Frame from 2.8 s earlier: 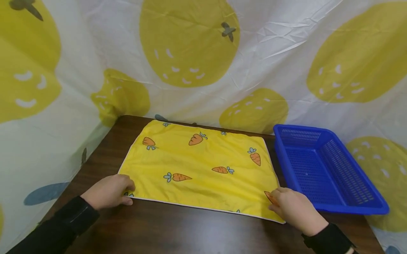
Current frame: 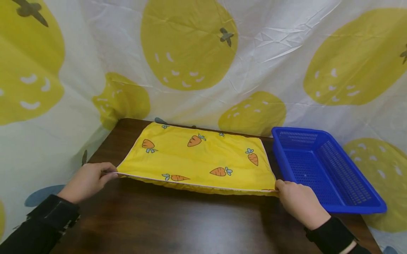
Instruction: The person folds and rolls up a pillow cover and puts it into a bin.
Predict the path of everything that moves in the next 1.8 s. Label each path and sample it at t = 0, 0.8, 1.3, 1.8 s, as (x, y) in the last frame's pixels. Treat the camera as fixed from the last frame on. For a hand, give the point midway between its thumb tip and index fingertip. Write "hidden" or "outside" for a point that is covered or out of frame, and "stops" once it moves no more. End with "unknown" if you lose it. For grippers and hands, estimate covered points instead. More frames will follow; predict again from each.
yellow carrot-print pillow cover: (198, 165) (197, 166) (194, 172) (194, 183)
left hand: (122, 173) (117, 172) (106, 174) (105, 155)
right hand: (269, 188) (270, 192) (274, 203) (278, 183)

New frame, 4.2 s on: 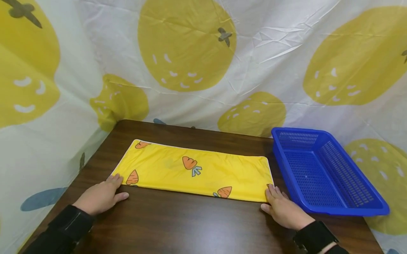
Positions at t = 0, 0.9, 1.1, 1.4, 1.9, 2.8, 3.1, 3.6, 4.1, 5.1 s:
yellow carrot-print pillow cover: (195, 172) (194, 171) (194, 171) (194, 171) (192, 168) (190, 168) (190, 168) (188, 167) (184, 165) (178, 164)
left hand: (128, 182) (128, 183) (127, 183) (127, 182) (126, 173) (157, 171) (156, 177) (155, 175) (150, 170) (167, 174)
right hand: (255, 193) (254, 191) (253, 191) (254, 191) (250, 194) (251, 188) (251, 187) (250, 187) (244, 191) (237, 191)

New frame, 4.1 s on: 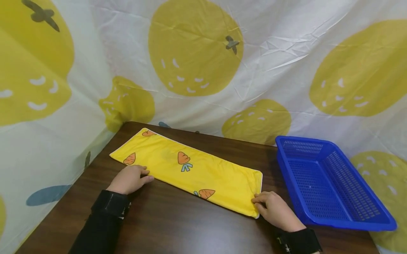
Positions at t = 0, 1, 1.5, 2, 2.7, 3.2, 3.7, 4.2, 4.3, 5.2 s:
yellow carrot-print pillow cover: (187, 169) (181, 167) stops
left hand: (153, 172) (169, 177) (167, 178) (166, 177) (165, 176) (165, 175) (165, 175) (164, 177) (166, 177) (225, 225)
right hand: (246, 198) (240, 197) (238, 202) (236, 205) (234, 208) stops

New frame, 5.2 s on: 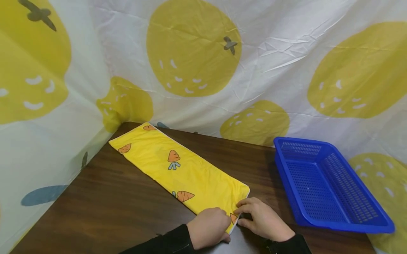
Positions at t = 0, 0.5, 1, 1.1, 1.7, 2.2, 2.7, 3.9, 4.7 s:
left hand: (222, 226) (224, 222) (223, 216) (222, 216) (221, 216) (220, 216) (219, 216) (220, 225) (217, 216)
right hand: (230, 212) (229, 211) (227, 210) (227, 210) (230, 206) (233, 196) (236, 190) (236, 188) (225, 184)

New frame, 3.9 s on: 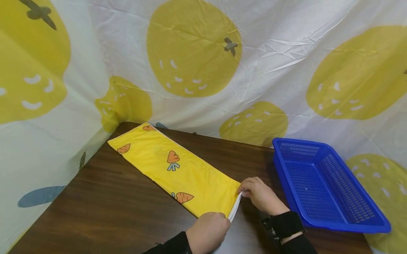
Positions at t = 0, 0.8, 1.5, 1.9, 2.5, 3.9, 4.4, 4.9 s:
left hand: (220, 225) (216, 217) (212, 213) (215, 222) (213, 216) (208, 227) (204, 224) (204, 226)
right hand: (235, 189) (224, 184) (228, 189) (227, 188) (225, 186) (230, 199) (226, 202) (226, 192)

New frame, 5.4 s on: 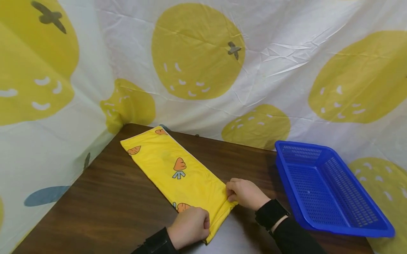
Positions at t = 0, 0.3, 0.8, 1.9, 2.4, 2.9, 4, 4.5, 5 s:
yellow carrot-print pillow cover: (179, 175) (179, 175) (179, 175) (182, 177) (190, 180) stops
left hand: (204, 223) (210, 228) (208, 229) (208, 225) (207, 229) (207, 230) (206, 234) (207, 229) (207, 228)
right hand: (223, 192) (226, 194) (226, 197) (229, 199) (235, 203) (232, 202) (232, 203) (228, 198) (228, 201)

